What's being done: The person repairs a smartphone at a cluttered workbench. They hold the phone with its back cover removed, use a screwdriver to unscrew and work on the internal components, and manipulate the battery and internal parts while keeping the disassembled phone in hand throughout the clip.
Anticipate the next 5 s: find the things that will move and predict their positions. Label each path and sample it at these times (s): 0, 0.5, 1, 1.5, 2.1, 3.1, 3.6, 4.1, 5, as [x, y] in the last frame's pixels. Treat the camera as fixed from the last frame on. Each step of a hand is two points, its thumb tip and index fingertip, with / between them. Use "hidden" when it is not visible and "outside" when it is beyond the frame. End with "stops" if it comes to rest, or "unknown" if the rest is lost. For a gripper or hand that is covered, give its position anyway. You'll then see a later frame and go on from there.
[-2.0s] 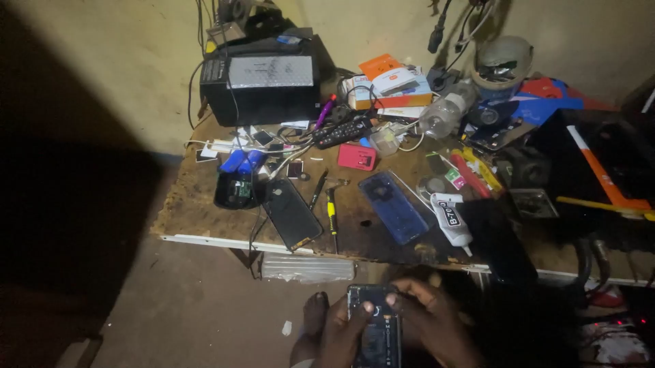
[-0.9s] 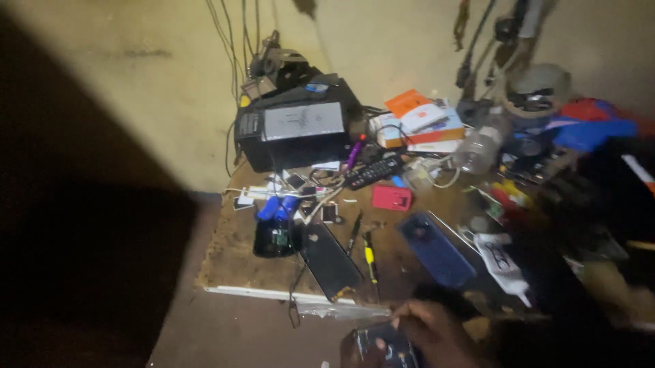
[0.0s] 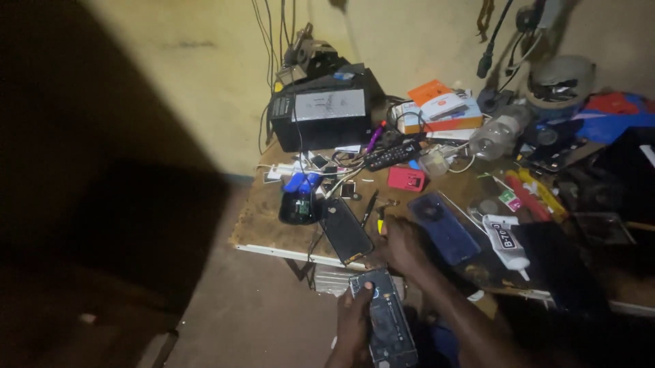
opened smartphone without back cover: [384, 319] [385, 318] [397, 324] [403, 332] [405, 332] [405, 332] [405, 331] [405, 333] [409, 334]
yellow and black screwdriver: [381, 227] [393, 203] [429, 283] [404, 300] [393, 297] [397, 301] [396, 299] [389, 299] [403, 298]
left hand: [369, 284]/[378, 281] [367, 279]/[364, 286] [382, 286]/[390, 290] [381, 288]/[403, 293] [360, 288]/[404, 289] [360, 286]/[399, 288] [360, 287]/[400, 290] [366, 291]/[410, 303] [368, 296]/[421, 303]
right hand: [374, 234]/[386, 234] [399, 209]/[398, 203] [443, 292]/[448, 276] [419, 330]/[423, 305] [411, 320]/[414, 304] [415, 323]/[419, 306] [414, 326]/[412, 301] [412, 318]/[406, 311] [420, 322]/[409, 314]

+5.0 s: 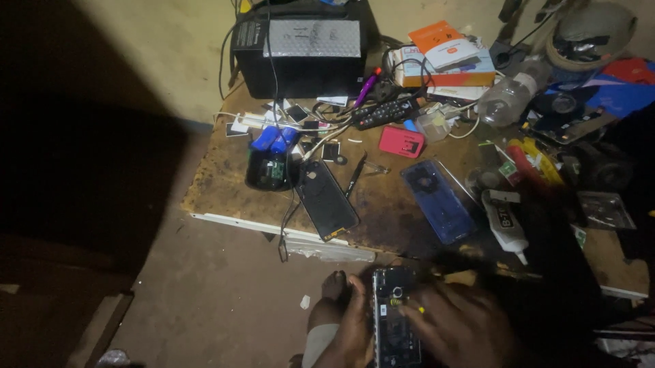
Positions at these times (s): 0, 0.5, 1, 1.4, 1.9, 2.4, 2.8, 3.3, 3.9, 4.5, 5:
opened smartphone without back cover: [395, 319] [395, 319] [395, 320] [394, 321] [394, 322] [395, 322] [395, 320] [398, 325] [395, 317] [387, 307] [387, 311]
yellow and black screwdriver: [411, 307] [411, 312] [417, 311] [413, 309] [413, 311] [412, 319] [438, 302] [470, 287] [505, 271] [507, 247] [510, 226]
left hand: [351, 277]/[409, 285] [348, 274]/[403, 274] [351, 276]/[407, 294] [350, 275]/[401, 277] [350, 277]/[407, 288] [351, 276]/[399, 267] [351, 281]/[400, 270] [392, 300]/[403, 288] [389, 297]/[415, 292] [379, 289]/[405, 283] [380, 290]/[393, 279]
right hand: [415, 315]/[403, 306] [408, 322]/[400, 312] [406, 313]/[415, 316] [406, 315]/[405, 299] [401, 314]/[411, 303] [405, 331]/[401, 307] [433, 309]/[426, 294] [424, 313]/[422, 306] [508, 230]/[497, 229] [450, 246]/[457, 240] [528, 189]/[511, 188]

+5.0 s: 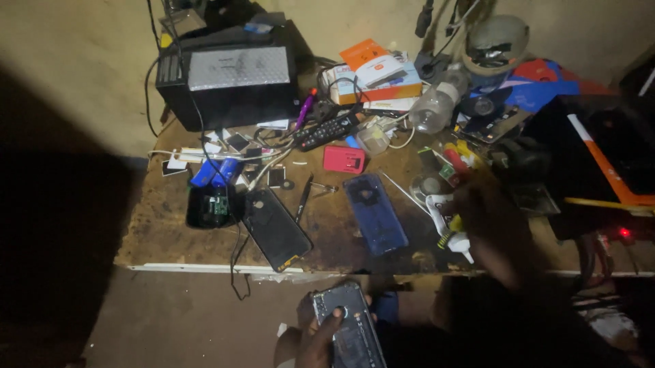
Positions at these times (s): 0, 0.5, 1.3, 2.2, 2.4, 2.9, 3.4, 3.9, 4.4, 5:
opened smartphone without back cover: [350, 329] [346, 327] [349, 327] [357, 314] [356, 315] stops
yellow and black screwdriver: [452, 227] [428, 209] [432, 214] [405, 277] [404, 277] [404, 281] [408, 277] [408, 278] [408, 279] [395, 285]
left hand: [340, 309]/[355, 294] [334, 305]/[359, 300] [341, 301]/[360, 298] [342, 282]/[366, 285] [344, 281]/[367, 285] [346, 277]/[357, 274] [339, 276]/[360, 278] [345, 278]/[361, 279] [347, 278]/[360, 278] [353, 282]/[357, 272]
right hand: [462, 190]/[450, 189] [426, 212]/[442, 156] [430, 214]/[437, 206] [403, 285]/[414, 271] [406, 285]/[411, 272] [402, 290]/[411, 279] [406, 285]/[418, 274] [404, 290]/[418, 275] [403, 291]/[416, 280] [392, 298]/[388, 283]

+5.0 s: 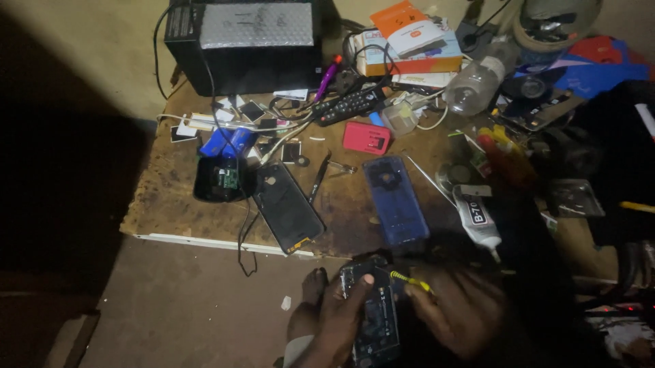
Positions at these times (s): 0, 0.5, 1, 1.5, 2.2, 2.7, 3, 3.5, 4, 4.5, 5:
yellow and black screwdriver: [417, 283] [409, 280] [407, 276] [399, 275] [398, 275] [400, 275] [397, 278] [456, 234] [453, 220] stops
left hand: [368, 274]/[372, 263] [367, 274]/[370, 262] [360, 272]/[353, 276] [357, 270]/[351, 271] [360, 272]/[360, 270] [361, 275]/[354, 276] [357, 273]/[344, 269] [369, 276]/[370, 265] stops
right hand: [413, 297]/[409, 281] [397, 283]/[400, 281] [396, 282]/[395, 276] [390, 279]/[392, 274] [391, 279]/[393, 271] [393, 279]/[394, 269] [391, 284]/[393, 273] [453, 240]/[455, 226] [451, 226]/[459, 215] [446, 231]/[454, 217] [447, 231]/[453, 218]

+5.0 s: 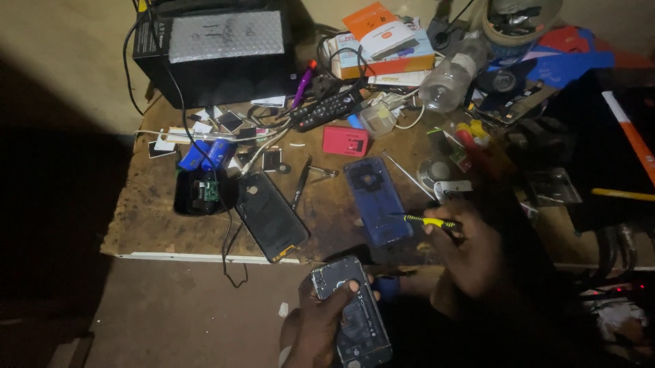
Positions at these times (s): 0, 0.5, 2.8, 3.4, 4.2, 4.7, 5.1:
right hand: [428, 229]/[433, 215] [427, 232]/[432, 215] [515, 156]/[483, 139] [432, 208]/[447, 169] [433, 220]/[435, 213] stops

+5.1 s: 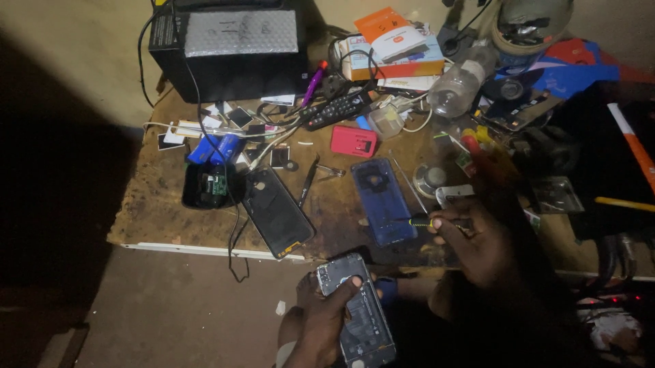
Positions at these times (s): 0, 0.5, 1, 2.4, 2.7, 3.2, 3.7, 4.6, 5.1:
opened smartphone without back cover: [358, 310] [357, 310] [353, 307] [333, 287] [341, 284] [337, 290] [258, 291] [300, 243] hidden
yellow and black screwdriver: [431, 223] [424, 242] [399, 271] [323, 161] [130, 174] stops
left hand: [359, 275]/[354, 269] [358, 276]/[358, 271] [353, 273]/[354, 267] [327, 262]/[329, 256] [335, 260]/[338, 253] [331, 258]/[338, 249] [244, 262]/[245, 258] [312, 235]/[305, 234] unknown
right hand: [437, 224]/[438, 215] [443, 234]/[443, 234] [410, 280]/[405, 266] [356, 181]/[342, 162] [402, 188]/[415, 190] [451, 168]/[444, 151] [421, 191]/[417, 184] [187, 158]/[183, 161] [168, 152]/[167, 150]

